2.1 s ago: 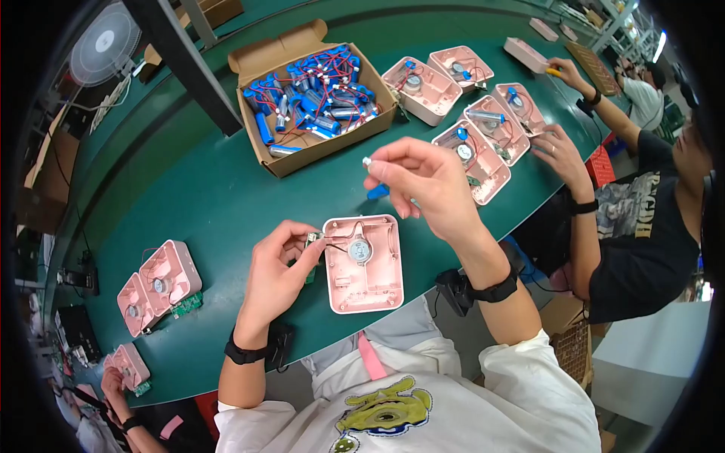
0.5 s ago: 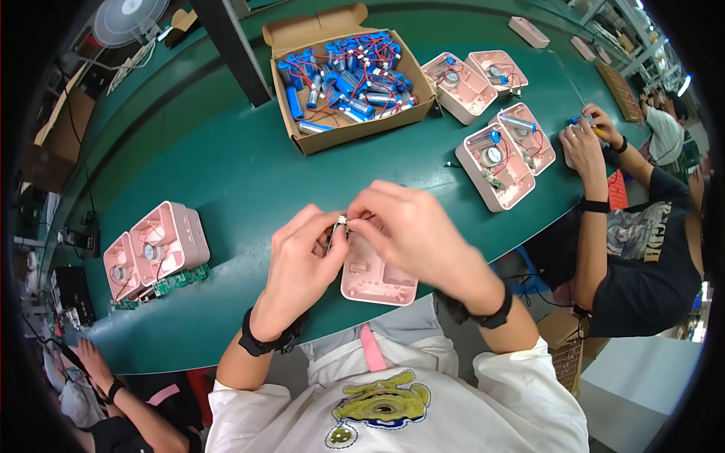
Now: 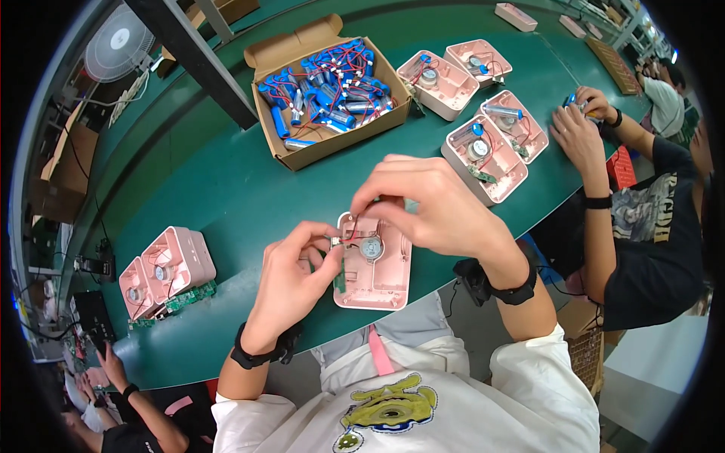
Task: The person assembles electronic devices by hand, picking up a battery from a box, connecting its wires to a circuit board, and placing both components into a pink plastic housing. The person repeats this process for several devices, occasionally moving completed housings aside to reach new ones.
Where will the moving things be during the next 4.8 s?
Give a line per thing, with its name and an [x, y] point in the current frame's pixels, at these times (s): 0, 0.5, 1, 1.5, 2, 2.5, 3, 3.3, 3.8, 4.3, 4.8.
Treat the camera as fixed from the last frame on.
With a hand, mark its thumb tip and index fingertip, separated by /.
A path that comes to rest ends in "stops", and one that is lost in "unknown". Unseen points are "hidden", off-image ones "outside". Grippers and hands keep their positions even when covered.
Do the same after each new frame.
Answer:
pink plastic housing: [373, 263] [373, 263] [373, 263] [399, 240] [448, 182] [485, 152] stops
pink plastic housing: [173, 262] [173, 262] [173, 262] [173, 262] [173, 262] [173, 262] [229, 239] [250, 242] [398, 224] [412, 233] [410, 233]
pink plastic housing: [206, 258] [206, 258] [206, 258] [206, 258] [206, 258] [206, 258] [274, 231] [277, 233] [282, 235] stops
pink plastic housing: [135, 289] [135, 289] [135, 289] [135, 289] [135, 289] [144, 284] [169, 246] [202, 215] stops
pink plastic housing: hidden hidden hidden hidden hidden [164, 307] [189, 272] [212, 248] [238, 224] stops
blue battery with wires: hidden [369, 234] [365, 235] [371, 245] [432, 179] [463, 136] stops
green circuit board: [339, 270] [366, 280] [382, 283] [424, 248] [467, 210] [506, 172] stops
green circuit board: [190, 297] [190, 297] [190, 297] [190, 297] [190, 297] [190, 297] [237, 282] [256, 290] [375, 259] [368, 241] [366, 238]
green circuit board: [143, 323] [143, 323] [143, 323] [143, 323] [143, 323] [153, 317] [173, 282] [196, 250] [182, 250] stops
left hand: [333, 252]/[332, 237] [346, 276]/[338, 267] [348, 290]/[343, 272] [375, 317]/[388, 290] [271, 281]/[270, 263] [135, 289]/[135, 286] [176, 250]/[170, 235] [205, 222]/[199, 201] [299, 270]/[264, 221] [384, 242]/[368, 207] [381, 238]/[367, 205]
right hand: [374, 210]/[368, 204] [365, 233]/[358, 229] [386, 251]/[365, 214] [390, 295]/[391, 245] [457, 221]/[455, 175] [498, 197]/[503, 140] [331, 284]/[291, 202] [297, 271]/[255, 194] [406, 266]/[427, 191] [435, 238]/[441, 220] [457, 208]/[462, 200]

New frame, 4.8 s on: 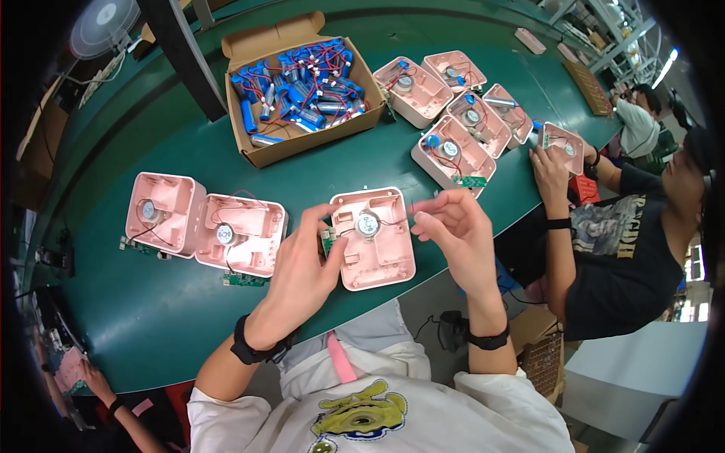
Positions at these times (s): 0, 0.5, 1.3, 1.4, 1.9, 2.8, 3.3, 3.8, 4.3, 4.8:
blue battery with wires: hidden hidden hidden hidden hidden hidden hidden hidden [348, 103] [354, 208]
green circuit board: [328, 241] [326, 241] [332, 232] [332, 232] [336, 230] [341, 232] [338, 230] [334, 236] [331, 242] [332, 247]
left hand: [343, 242]/[329, 208] [344, 243]/[333, 208] [344, 239]/[331, 224] [343, 237]/[331, 224] [344, 237]/[336, 226] [346, 242]/[339, 227] [346, 240]/[338, 228] [341, 236]/[332, 225] [341, 242]/[333, 230] [342, 244]/[336, 229]
right hand: [421, 215]/[427, 207] [429, 200]/[427, 190] [403, 224]/[399, 215] [396, 232]/[395, 222] [366, 228]/[363, 221] [362, 226]/[358, 223] [359, 224]/[356, 220] [345, 105]/[346, 91] [361, 61]/[357, 58] [393, 154]/[383, 141]

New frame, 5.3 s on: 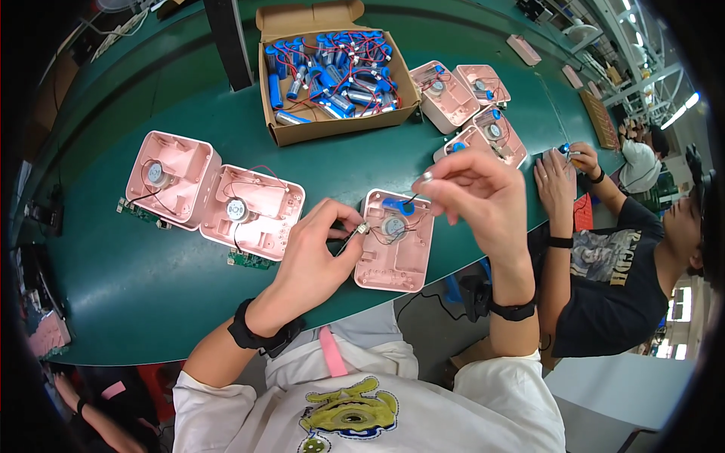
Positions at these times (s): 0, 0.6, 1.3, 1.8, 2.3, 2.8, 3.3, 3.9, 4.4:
pink plastic housing: [394, 241] [394, 241] [394, 241] [394, 241] [407, 219] [453, 187] [462, 185] stops
pink plastic housing: [253, 212] [253, 212] [253, 212] [253, 212] [253, 212] [255, 211] [334, 225] [341, 224] [353, 232]
blue battery with wires: [398, 206] [397, 198] [396, 207] [389, 207] [392, 195] [441, 165] [453, 161] stops
green circuit board: [353, 234] [357, 227] [363, 236] [362, 225] [383, 245] [448, 203] [467, 208] stops
green circuit board: [249, 259] [249, 259] [249, 259] [249, 259] [249, 259] [267, 241] [284, 223] [287, 212] [302, 213]
left hand: [360, 236]/[357, 221] [360, 234]/[350, 226] [363, 247]/[362, 235] [356, 237]/[358, 220] [372, 266]/[378, 237] [282, 263]/[282, 247] [295, 282]/[307, 265] [303, 216]/[300, 192] [319, 220]/[313, 200]
right hand: [426, 188]/[427, 178] [383, 229]/[383, 222] [381, 243]/[389, 239] [376, 240]/[379, 222] [379, 259]/[402, 207] [437, 214]/[456, 170] [390, 257]/[365, 235] [366, 262]/[359, 253] [383, 210]/[375, 207]

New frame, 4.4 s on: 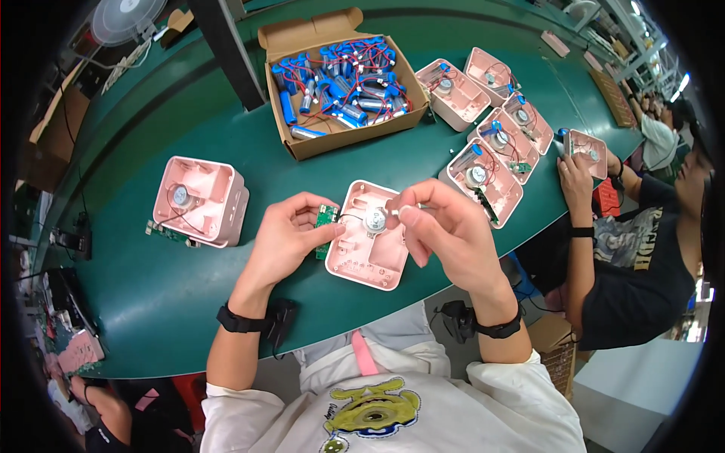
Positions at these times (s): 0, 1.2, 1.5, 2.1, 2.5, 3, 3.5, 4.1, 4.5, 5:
blue battery with wires: hidden hidden hidden hidden hidden hidden [408, 117] [390, 198] [371, 190] [372, 192]
green circuit board: [325, 224] [338, 230] [345, 226] [340, 226] [329, 229] [320, 236] [324, 234] [325, 227] [329, 224] [336, 221]
left hand: [342, 230]/[335, 211] [346, 238]/[338, 222] [347, 241]/[342, 218] [341, 241]/[341, 217] [330, 237]/[335, 220] [322, 220]/[328, 213] [326, 221]/[330, 214] [330, 230]/[331, 215] [335, 230]/[331, 219] [338, 228]/[336, 218]
right hand: [400, 216]/[393, 214] [356, 221]/[363, 221] [362, 218]/[367, 220] [354, 218]/[359, 219] [377, 214]/[381, 210] [390, 82]/[392, 70] [410, 46]/[396, 43] [387, 181]/[389, 173] [354, 225]/[354, 219] [359, 223]/[359, 217]

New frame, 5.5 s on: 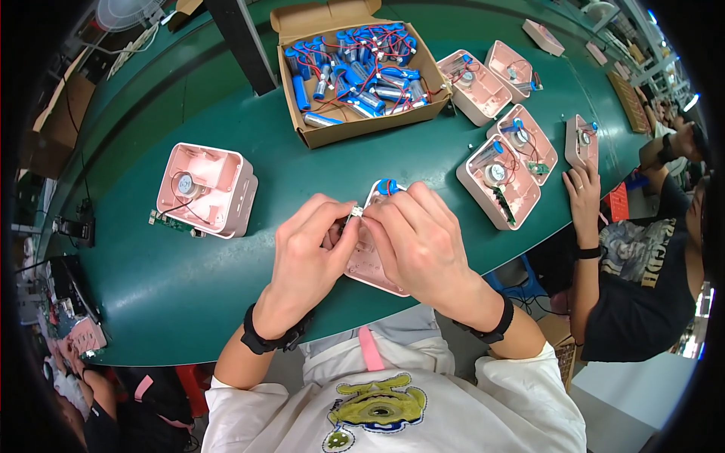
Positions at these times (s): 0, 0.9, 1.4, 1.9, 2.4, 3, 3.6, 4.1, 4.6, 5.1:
pink plastic housing: [379, 242] [379, 242] [379, 242] [379, 242] [394, 242] [478, 214] [505, 168] stops
pink plastic housing: [201, 188] [201, 188] [201, 188] [201, 188] [201, 188] [201, 188] [192, 184] [392, 248] [397, 247] [405, 252]
blue battery with wires: [387, 187] [382, 187] [383, 195] [379, 200] [402, 207] [472, 199] [498, 150] stops
green circuit board: [353, 215] [364, 222] [347, 230] [350, 230] hidden hidden hidden [520, 193] stops
green circuit board: [171, 222] [171, 222] [171, 222] [171, 222] [171, 222] [171, 222] [150, 211] [351, 213] [365, 203] [381, 204]
left hand: [353, 222]/[349, 210] [361, 227]/[359, 213] [354, 238]/[354, 224] [354, 238]/[352, 226] [352, 247]/[359, 238] [291, 217]/[288, 200] [228, 226]/[222, 219] [374, 313]/[380, 297] [370, 305]/[377, 286] [363, 233]/[364, 200]
right hand: [376, 221]/[375, 214] [376, 220]/[373, 211] [370, 242]/[371, 226] [371, 240]/[370, 225] [370, 295]/[385, 246] [471, 248]/[477, 229] [504, 214]/[514, 186] [413, 229]/[405, 211] [414, 240]/[408, 237] [434, 213]/[429, 209]

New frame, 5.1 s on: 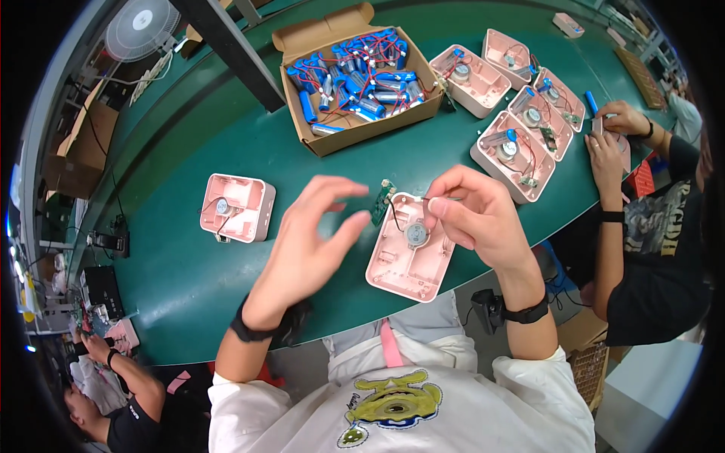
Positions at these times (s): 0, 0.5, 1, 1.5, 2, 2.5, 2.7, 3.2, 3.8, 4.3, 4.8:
blue battery with wires: hidden hidden hidden hidden hidden hidden hidden hidden [414, 92] [403, 106] [408, 207]
green circuit board: [382, 202] [372, 210] [375, 214] [380, 226] [383, 223] [382, 226] [383, 227] [365, 222] [361, 221] [363, 223] [369, 231]
left hand: [367, 230]/[366, 199] [382, 220]/[381, 202] [387, 224]/[380, 211] [388, 236]/[381, 217] [384, 237]/[389, 204] [384, 237]/[388, 209] [384, 238]/[390, 207] [376, 231]/[375, 210] [374, 225]/[373, 209] [376, 228]/[375, 211] [383, 241]/[384, 220]
right hand: [429, 205]/[425, 202] [439, 185]/[430, 184] [423, 267]/[423, 264] [406, 231]/[410, 226] [401, 220]/[403, 215] [404, 219]/[401, 215] [404, 217]/[399, 214] [440, 118]/[430, 108] [440, 69]/[437, 61] [439, 36]/[416, 18] [437, 170]/[422, 151]

